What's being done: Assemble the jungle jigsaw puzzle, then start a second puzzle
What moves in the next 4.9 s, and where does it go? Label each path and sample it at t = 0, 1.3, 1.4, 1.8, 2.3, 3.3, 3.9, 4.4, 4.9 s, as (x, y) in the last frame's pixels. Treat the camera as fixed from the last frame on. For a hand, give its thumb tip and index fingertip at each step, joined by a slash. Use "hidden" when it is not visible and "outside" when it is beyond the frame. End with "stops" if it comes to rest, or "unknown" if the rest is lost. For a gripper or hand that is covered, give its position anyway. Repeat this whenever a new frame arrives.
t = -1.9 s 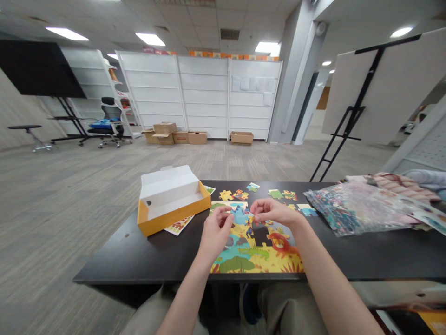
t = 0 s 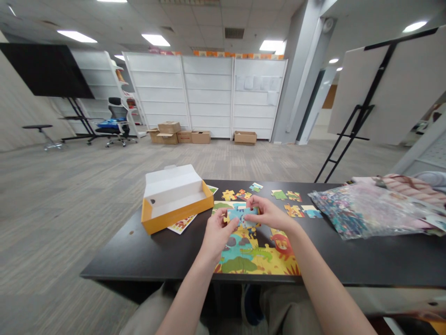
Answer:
light blue puzzle piece with yellow tab: (234, 216) (257, 209) (260, 212) (259, 217) stops
light blue puzzle piece: (249, 217) (269, 211) (271, 213) (272, 218) (272, 220) stops
left hand: (242, 217)/(235, 212) (245, 236)/(248, 232) (245, 236)/(247, 232) (246, 235)/(248, 231) (261, 239)/(255, 223) (263, 237)/(254, 222) (261, 236)/(254, 223) stops
right hand: (244, 219)/(249, 211) (263, 212)/(265, 208) (265, 214)/(267, 211) (262, 213)/(266, 215) (262, 215)/(267, 213) (276, 229)/(268, 214) (278, 232)/(268, 215) (287, 191)/(289, 195) (277, 197)/(279, 195)

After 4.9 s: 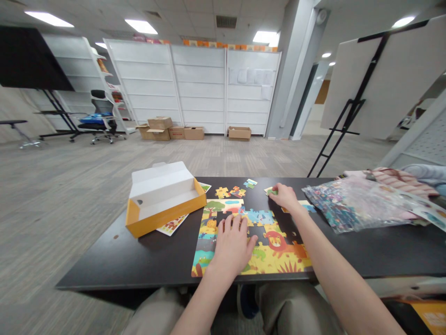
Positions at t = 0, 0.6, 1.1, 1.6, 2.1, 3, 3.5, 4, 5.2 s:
orange and yellow puzzle piece: (285, 209) (285, 209) (284, 212) (280, 209) (263, 206) (213, 222) (219, 222) (217, 222) hidden
left hand: (253, 235)/(247, 220) (249, 236)/(243, 221) (248, 237)/(243, 222) (221, 222)/(222, 216) (194, 220)/(198, 217) (204, 229)/(207, 223) (215, 233)/(216, 223) (216, 233)/(217, 227) (226, 233)/(224, 223)
right hand: (271, 194)/(274, 192) (282, 200)/(287, 198) (289, 219)/(280, 207) (282, 219)/(280, 205) (263, 202)/(264, 194) (216, 216)/(217, 213) (220, 214)/(216, 216) (222, 225)/(219, 218) (239, 196)/(242, 190)

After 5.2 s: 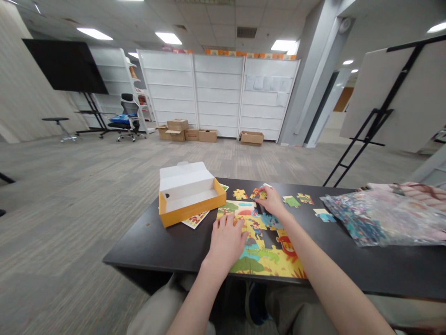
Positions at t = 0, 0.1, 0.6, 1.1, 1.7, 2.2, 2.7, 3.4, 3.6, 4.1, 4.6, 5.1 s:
orange and red patterned puzzle piece: (259, 194) (259, 194) (285, 209) (309, 231) (304, 242) stops
blue puzzle piece with cream edge: (324, 215) (324, 215) (324, 215) (324, 215) (324, 215) (324, 215) (324, 215) (324, 215) (322, 216) (317, 221) (270, 205) (261, 211)
right hand: (256, 199)/(258, 193) (258, 197)/(261, 187) (283, 204)/(278, 195) (308, 227)/(296, 219) (303, 240)/(297, 233) (303, 240)/(298, 232) (306, 248)/(299, 239) (320, 201)/(318, 204) (313, 207)/(318, 209) (306, 214)/(311, 210) (269, 195)/(274, 195) (264, 206)/(266, 204)

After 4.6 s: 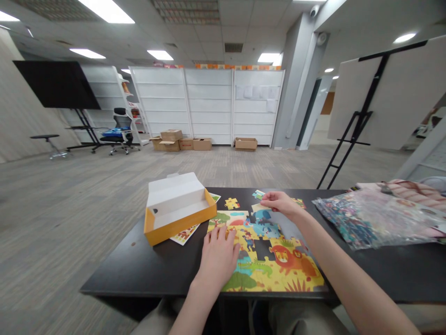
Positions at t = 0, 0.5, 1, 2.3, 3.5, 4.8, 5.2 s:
blue puzzle piece with cream edge: (261, 213) (254, 219) stops
blue, green and cream puzzle piece: (258, 195) (258, 195) (258, 195) (267, 202) (270, 218) stops
green puzzle piece: (285, 207) (285, 207) hidden hidden (280, 205) (284, 215) (283, 218)
right hand: (260, 203)/(266, 202) (257, 214)/(259, 211) (265, 203)/(265, 206) (268, 204)/(270, 199) (272, 212)/(270, 208) (280, 214)/(286, 212) (282, 215)/(286, 211)

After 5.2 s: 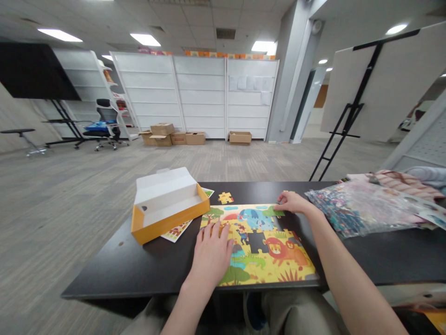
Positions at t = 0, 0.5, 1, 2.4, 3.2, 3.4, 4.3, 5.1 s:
yellow, green and brown puzzle piece: hidden (287, 195) (285, 201) (282, 223) hidden hidden (293, 212) (293, 212)
yellow puzzle piece: (225, 197) (225, 197) (225, 197) (225, 197) (223, 198) (222, 198) (263, 201) (268, 218)
left hand: (228, 239)/(228, 227) (228, 239)/(228, 227) (229, 239)/(228, 227) (229, 239)/(229, 227) (232, 237)/(233, 226) (227, 238)/(227, 226) (246, 248)/(238, 221) (264, 239)/(260, 224)
right hand: (275, 207)/(279, 204) (290, 195)/(290, 195) (284, 204)/(287, 195) (280, 222)/(286, 214) (231, 200)/(231, 197) (225, 203)/(221, 196) (265, 200)/(262, 194) (266, 217)/(266, 212)

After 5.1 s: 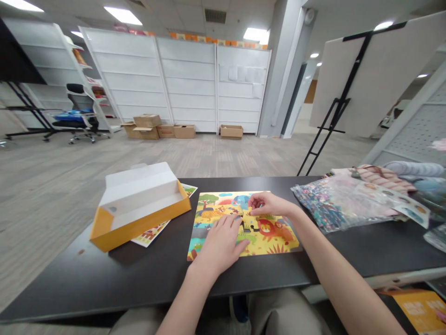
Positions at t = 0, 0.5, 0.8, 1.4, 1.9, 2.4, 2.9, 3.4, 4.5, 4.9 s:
clear bag of small puzzle pieces: (336, 203) (336, 203) (336, 203) (336, 203) (336, 203) (337, 201) (338, 199) (188, 199) (210, 231) (218, 237)
left hand: (247, 239)/(243, 222) (246, 240)/(245, 225) (245, 240)/(245, 223) (252, 249)/(249, 228) (234, 246)/(235, 236) (238, 238)/(239, 231) (236, 238)/(239, 232) (167, 216)/(190, 204) (185, 220)/(181, 207) (196, 221)/(192, 205)
right hand: (250, 215)/(251, 209) (252, 214)/(253, 209) (249, 217)/(250, 212) (257, 224)/(254, 221) (252, 230)/(250, 224) unknown

